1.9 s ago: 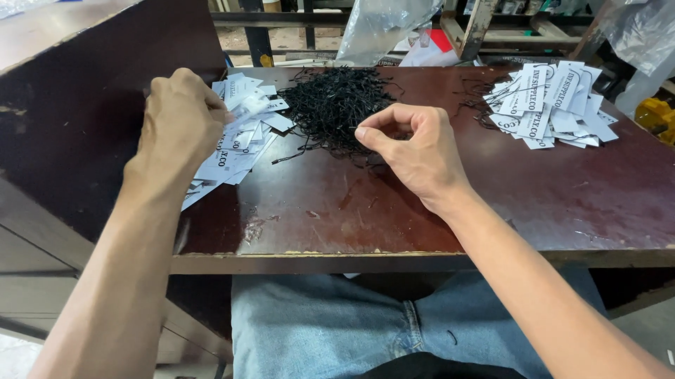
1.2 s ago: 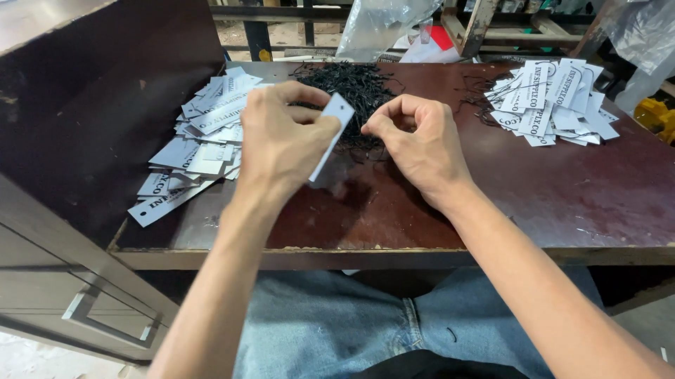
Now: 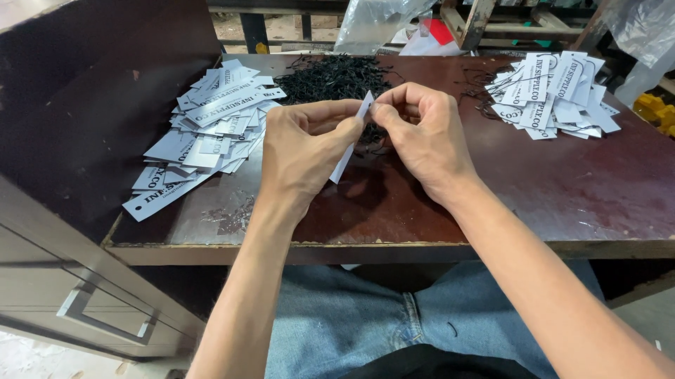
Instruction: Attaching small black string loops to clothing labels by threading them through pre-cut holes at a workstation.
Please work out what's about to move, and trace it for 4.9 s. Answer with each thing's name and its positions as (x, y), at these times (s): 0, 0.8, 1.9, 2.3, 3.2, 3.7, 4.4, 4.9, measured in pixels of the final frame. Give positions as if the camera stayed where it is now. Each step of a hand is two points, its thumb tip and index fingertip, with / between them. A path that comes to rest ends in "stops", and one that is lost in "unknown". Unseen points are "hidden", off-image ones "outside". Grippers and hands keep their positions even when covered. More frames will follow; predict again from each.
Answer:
white printed clothing label: (351, 137) (367, 146) (370, 160) (363, 140) (331, 114) (323, 111) (358, 101) (568, 73)
black string loop: (371, 112) (362, 110) (353, 117) (351, 109) (343, 84) (298, 89) (355, 59) (583, 37)
left hand: (363, 119)/(370, 102) (364, 114)/(352, 97) (357, 126)/(353, 108) (340, 112)/(330, 97) (299, 92)/(292, 83) (286, 97)/(282, 85) (311, 86)/(302, 76) (311, 88)/(310, 85)
right hand: (374, 108)/(369, 112) (357, 107)/(353, 106) (352, 116)/(354, 106) (355, 113)/(359, 103) (397, 77)/(397, 72) (452, 116)/(440, 126) (397, 134)/(393, 134) (575, 85)/(571, 96)

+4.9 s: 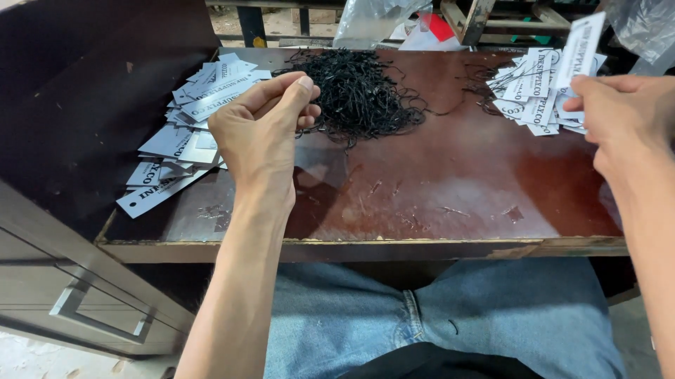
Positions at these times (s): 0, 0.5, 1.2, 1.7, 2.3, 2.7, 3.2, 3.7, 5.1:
white printed clothing label: (578, 63) (574, 94) stops
black string loop: hidden hidden (413, 115) (414, 114) (369, 109) (351, 120) (363, 135) (340, 145) (382, 134)
left hand: (311, 79)/(310, 75) (315, 96)/(319, 94) (316, 104)/(321, 96) (318, 104)/(321, 96) (380, 107)/(372, 105) (369, 108)/(363, 101) (374, 121)/(371, 107) (356, 99)/(350, 93) (390, 133)/(386, 120)
right hand: (579, 79)/(575, 90) (501, 95)/(505, 106) (425, 116)/(413, 109) (423, 114)/(419, 111) (364, 99)/(368, 90) (352, 98)/(351, 95) (384, 68)/(389, 52) (393, 113)/(390, 100) (372, 113)/(375, 102)

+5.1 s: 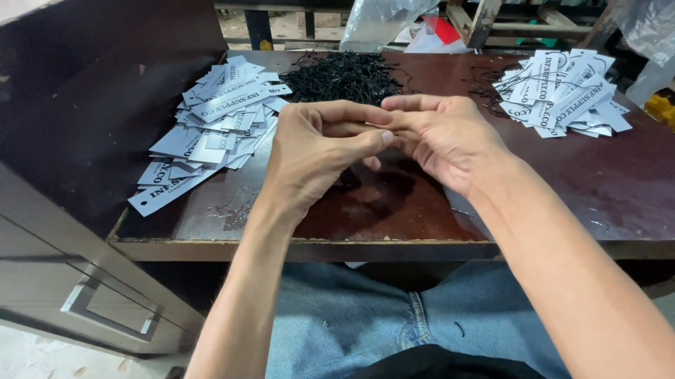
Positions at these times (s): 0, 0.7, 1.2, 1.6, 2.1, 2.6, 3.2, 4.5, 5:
white printed clothing label: (230, 100) (230, 100) (252, 90) (262, 80) (370, 124) (374, 143) (368, 141) (390, 145) (389, 141)
black string loop: (388, 137) (412, 126) (417, 131) (414, 129) (392, 122) (391, 118) (389, 114) (360, 118) (349, 119)
left hand: (396, 136)/(392, 123) (257, 101)/(237, 73) (236, 89)/(242, 94) (260, 62)/(259, 63) (355, 115)/(365, 134) (377, 124)/(377, 136) (371, 119)/(373, 129) (359, 109)/(365, 115) (336, 102)/(342, 106)
right hand: (378, 116)/(380, 106) (406, 113)/(410, 99) (407, 116)/(411, 95) (403, 109)/(414, 90) (389, 104)/(403, 87) (391, 104)/(401, 90) (393, 106)/(401, 92) (373, 101)/(368, 109) (367, 121)/(370, 109)

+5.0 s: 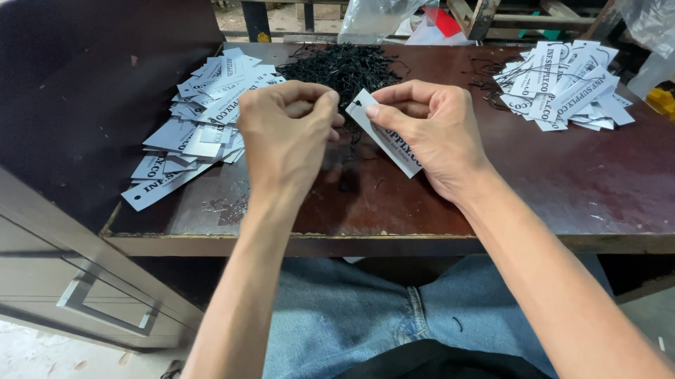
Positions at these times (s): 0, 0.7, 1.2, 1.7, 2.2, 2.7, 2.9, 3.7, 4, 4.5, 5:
white printed clothing label: (386, 133) (383, 134) (381, 124) (435, 99) (582, 73) (579, 84) stops
white printed clothing label: (230, 104) (230, 104) (230, 104) (230, 104) (230, 104) (230, 104) (230, 104) hidden hidden (253, 91) (288, 94)
black string loop: (347, 112) (278, 76) (336, 91) (418, 69) (578, 49) hidden hidden hidden hidden hidden hidden
black string loop: (292, 135) (292, 135) (292, 135) (292, 135) (292, 135) (292, 135) (292, 135) (313, 136) (316, 125) stops
left hand: (334, 94)/(340, 98) (212, 47)/(223, 55) (146, 24)/(158, 39) (224, 100)/(224, 110) (240, 127)/(245, 135) (271, 124)/(270, 129) (280, 138)/(273, 138) (317, 124)/(311, 149) (262, 89)/(274, 85) (241, 98)/(250, 82) (278, 82)/(282, 95)
right hand: (365, 114)/(368, 101) (363, 116)/(369, 101) (368, 103)/(376, 100) (432, 78)/(435, 59) (575, 51)/(596, 49) (454, 82)/(454, 77) (373, 106)/(374, 100) (308, 136)/(307, 138) (310, 118)/(314, 128) (314, 122)/(319, 121) (314, 114)/(319, 120)

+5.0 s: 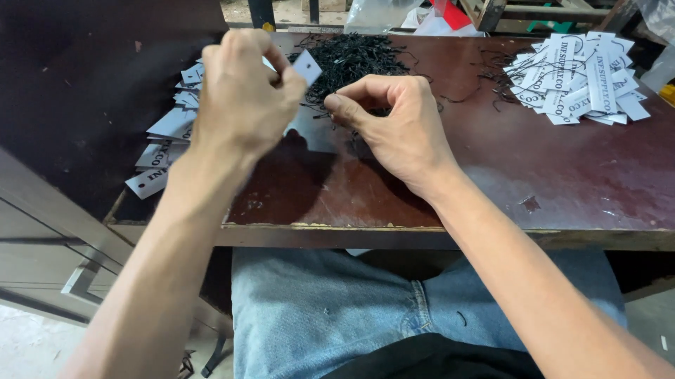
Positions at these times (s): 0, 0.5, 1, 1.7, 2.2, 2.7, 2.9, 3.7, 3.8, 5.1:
white printed clothing label: (295, 80) (333, 97) (313, 131) (315, 142) (321, 136) (312, 141) (311, 132) (290, 129) (293, 125) (301, 115)
black string loop: (327, 115) (337, 115) (337, 114) (341, 110) (339, 111) (333, 114) (330, 112) (301, 84) (297, 79) (300, 77)
left hand: (284, 70)/(288, 83) (325, 106)/(329, 115) (339, 97)/(339, 95) (339, 111)/(333, 98) (335, 103)/(333, 100) (332, 102)/(332, 107) (327, 96)/(331, 109) (286, 77)/(297, 96) (282, 74)/(292, 97) (293, 73)/(298, 89)
right hand: (321, 103)/(326, 109) (329, 99)/(335, 114) (335, 100)/(329, 109) (335, 104)/(331, 114) (333, 97)/(335, 111) (325, 106)/(329, 114) (319, 104)/(328, 113) (296, 136)/(309, 149) (298, 137)/(311, 150) (348, 81)/(341, 115)

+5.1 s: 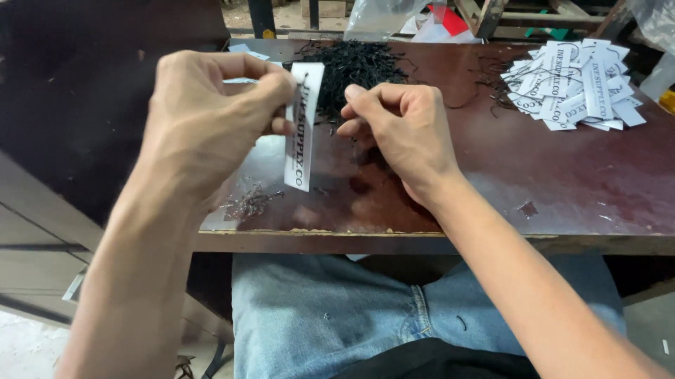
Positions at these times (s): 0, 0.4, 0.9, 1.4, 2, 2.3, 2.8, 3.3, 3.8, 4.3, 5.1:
white printed clothing label: (303, 126) (311, 139) (312, 131) (299, 101) (325, 104) (351, 101) (329, 131) (330, 132) (356, 122) (387, 113) (447, 83)
black string loop: (302, 86) (314, 102) (313, 92) (283, 67) (291, 60) (283, 61) (253, 63) (270, 114) (267, 108) (363, 83) (429, 55)
left hand: (295, 82)/(299, 98) (306, 97)/(305, 111) (311, 88)/(315, 105) (274, 70)/(284, 86) (257, 63)/(277, 79) (220, 64)/(238, 80) (200, 43)/(201, 56) (266, 90)/(272, 109) (244, 85)/(244, 104) (219, 96)/(230, 109) (263, 130)/(263, 140)
right hand: (348, 89)/(342, 123) (344, 93)/(338, 122) (345, 122)/(346, 90) (328, 106)/(330, 155) (334, 130)/(334, 144) (364, 128)/(365, 128) (339, 152)/(339, 158) (338, 152)/(342, 165) (367, 145)/(367, 147) (400, 133)/(399, 138) (465, 113)/(462, 99)

